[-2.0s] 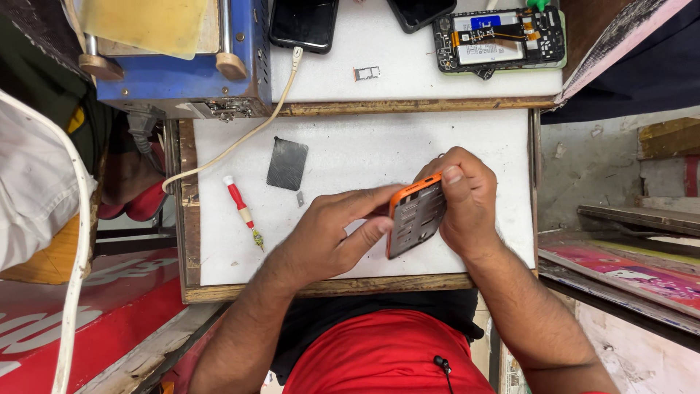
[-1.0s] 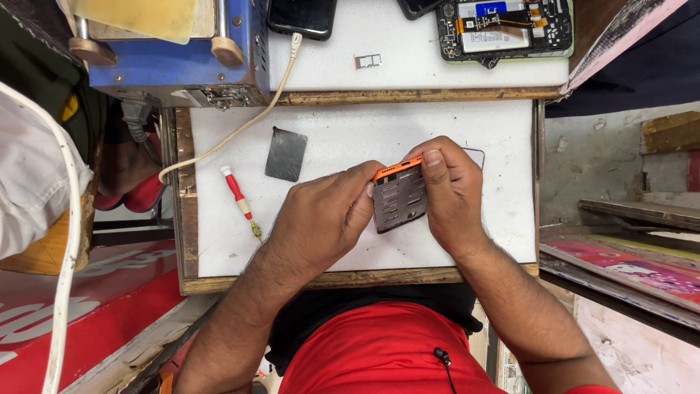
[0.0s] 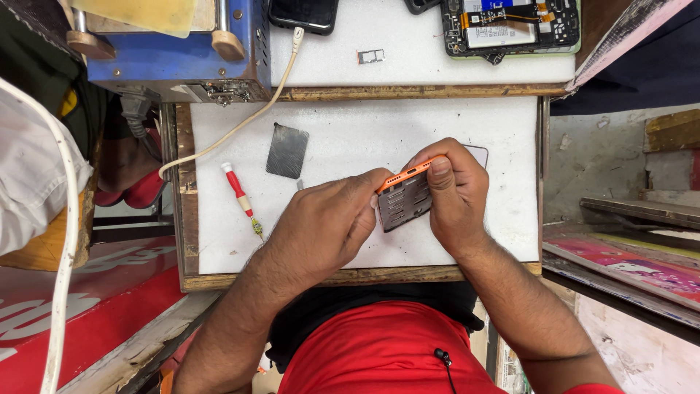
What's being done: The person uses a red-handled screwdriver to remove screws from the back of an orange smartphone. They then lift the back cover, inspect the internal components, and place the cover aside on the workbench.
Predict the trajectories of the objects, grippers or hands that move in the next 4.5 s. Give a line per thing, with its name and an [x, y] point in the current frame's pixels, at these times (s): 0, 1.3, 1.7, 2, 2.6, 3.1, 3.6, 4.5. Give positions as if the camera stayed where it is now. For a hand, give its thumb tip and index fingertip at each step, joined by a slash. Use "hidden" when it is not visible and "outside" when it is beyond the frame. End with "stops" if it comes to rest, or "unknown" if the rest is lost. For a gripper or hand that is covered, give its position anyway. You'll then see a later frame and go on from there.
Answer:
orange smartphone: [407, 194] [406, 191] [412, 197] [414, 204] [436, 202] [426, 195] [386, 186] [398, 146]
left hand: [372, 207]/[387, 172] [366, 203]/[374, 180] [372, 219]/[382, 197] [380, 227]/[387, 206] [450, 244]/[444, 216] [426, 233]/[413, 201] [340, 170]/[337, 123] [405, 224]/[394, 197]
right hand: [439, 162]/[415, 168] [458, 166]/[424, 170] [467, 174]/[431, 186] [464, 175]/[430, 188] [492, 150]/[463, 154] [502, 163]/[491, 187] [423, 190]/[396, 162] [441, 156]/[391, 134]

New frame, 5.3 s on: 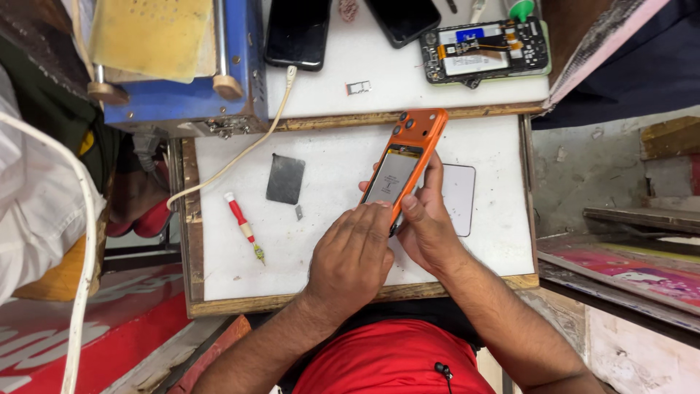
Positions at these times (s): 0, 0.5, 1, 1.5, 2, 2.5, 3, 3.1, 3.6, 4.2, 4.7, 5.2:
orange smartphone: [401, 172] [400, 179] [399, 167] [395, 173] [386, 177] [382, 180] [415, 201] [431, 198] [426, 222] [418, 209] [406, 161] [389, 178]
left hand: [377, 235]/[383, 201] [370, 247]/[377, 211] [390, 188]/[395, 138] [379, 186]/[378, 139] [370, 175]/[370, 138] [360, 177]/[361, 143] [404, 218]/[393, 162] [404, 230]/[391, 174] [383, 223]/[372, 184] [378, 214]/[356, 173] [389, 231]/[378, 198] [363, 233]/[356, 204]
right hand: [408, 199]/[420, 144] [395, 213]/[414, 148] [362, 226]/[405, 166] [362, 226]/[402, 166] [355, 231]/[392, 190] [353, 230]/[389, 197] [422, 241]/[418, 168] [464, 231]/[406, 175] [480, 246]/[397, 213] [470, 226]/[400, 198] [427, 181]/[427, 146] [420, 199]/[422, 153]

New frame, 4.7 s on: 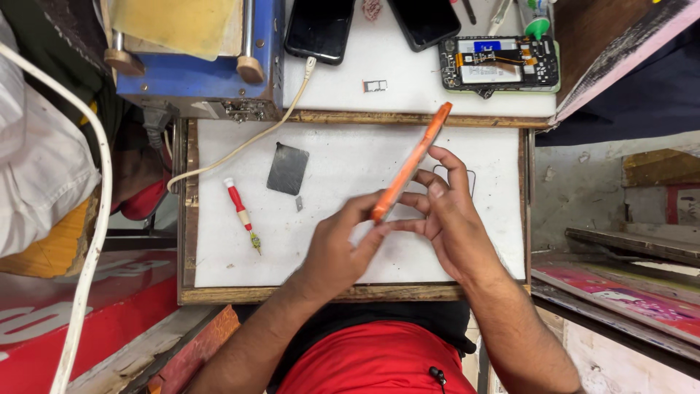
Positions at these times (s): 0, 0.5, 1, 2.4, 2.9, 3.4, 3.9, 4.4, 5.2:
orange smartphone: [411, 162] [392, 178] [361, 197] [334, 205] [354, 209] [371, 214] [377, 216] [382, 219] [376, 232]
left hand: [388, 232]/[379, 197] [363, 231]/[357, 202] [374, 232]/[350, 167] [365, 239]/[311, 166] [377, 247]/[330, 167] [380, 254]/[342, 169] [388, 258]/[348, 175] [390, 263]/[354, 179] [398, 276]/[355, 187]
right hand: [432, 183]/[432, 150] [422, 201]/[426, 156] [387, 238]/[389, 181] [368, 273]/[355, 222] [376, 259]/[367, 225] [392, 251]/[378, 220] [394, 245]/[382, 226] [405, 241]/[398, 228] [406, 248]/[393, 236]

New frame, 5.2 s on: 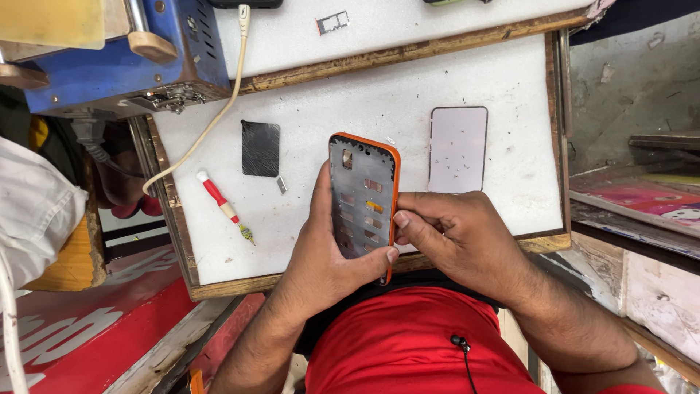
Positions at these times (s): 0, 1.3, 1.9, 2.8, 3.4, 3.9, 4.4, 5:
orange smartphone: [364, 205] [357, 196] [371, 211] [371, 200] [370, 189] [375, 177] stops
left hand: [395, 254]/[334, 154] [388, 243]/[319, 152] [383, 259]/[351, 162] [386, 244]/[355, 148] [391, 233]/[335, 137] [390, 211]/[323, 147] [398, 206]/[321, 145] [394, 213]/[333, 142]
right hand: [401, 219]/[387, 205] [403, 200]/[379, 185] [406, 218]/[391, 200] [405, 198]/[406, 139] [406, 186]/[404, 133] [412, 176]/[401, 155] [411, 181]/[403, 154] [418, 176]/[409, 146]

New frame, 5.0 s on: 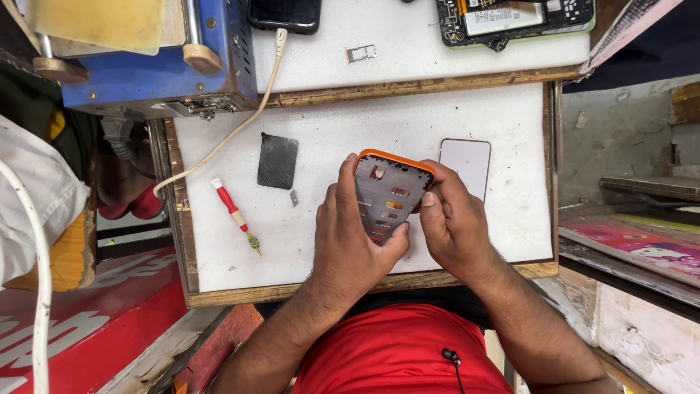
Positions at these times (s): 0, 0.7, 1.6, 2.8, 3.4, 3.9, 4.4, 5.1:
orange smartphone: [388, 197] [393, 196] [445, 197] [414, 200] [411, 167] [399, 170] [394, 176] [391, 175]
left hand: [401, 228]/[351, 157] [395, 227]/[357, 159] [430, 258]/[436, 232] [383, 273]/[378, 240] [393, 191]/[401, 131] [378, 194]/[380, 135] [370, 195]/[370, 140] [374, 182]/[378, 131]
right hand: [426, 194]/[419, 166] [444, 186]/[422, 170] [509, 151]/[447, 117] [432, 216]/[447, 112] [381, 209]/[445, 117] [357, 215]/[416, 130] [354, 219]/[405, 136] [367, 221]/[411, 132]

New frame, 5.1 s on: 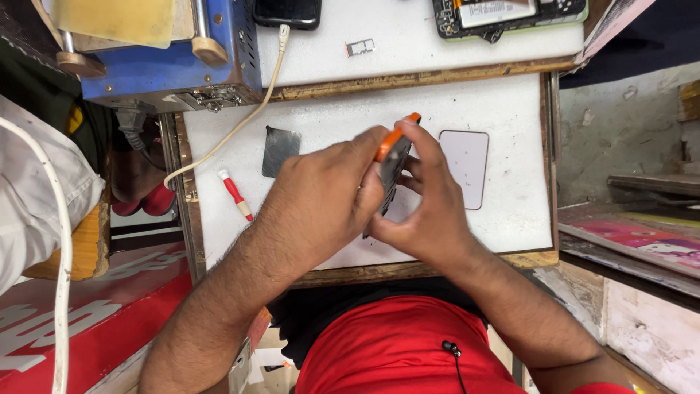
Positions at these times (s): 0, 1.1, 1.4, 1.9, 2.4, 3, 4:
orange smartphone: [389, 171] [473, 183] [483, 185] [478, 186] [517, 175] [412, 185] [332, 179]
left hand: [373, 176]/[377, 127] [424, 261]/[418, 212] [432, 258]/[418, 209] [440, 266]/[421, 214] [336, 210]/[332, 180] [335, 198]/[399, 194] [312, 228]/[323, 180]
right hand: [367, 217]/[409, 129] [528, 153]/[463, 121] [510, 136]/[460, 116] [518, 127]/[456, 106] [580, 169]/[504, 97] [436, 206]/[444, 95] [447, 172]/[451, 164]

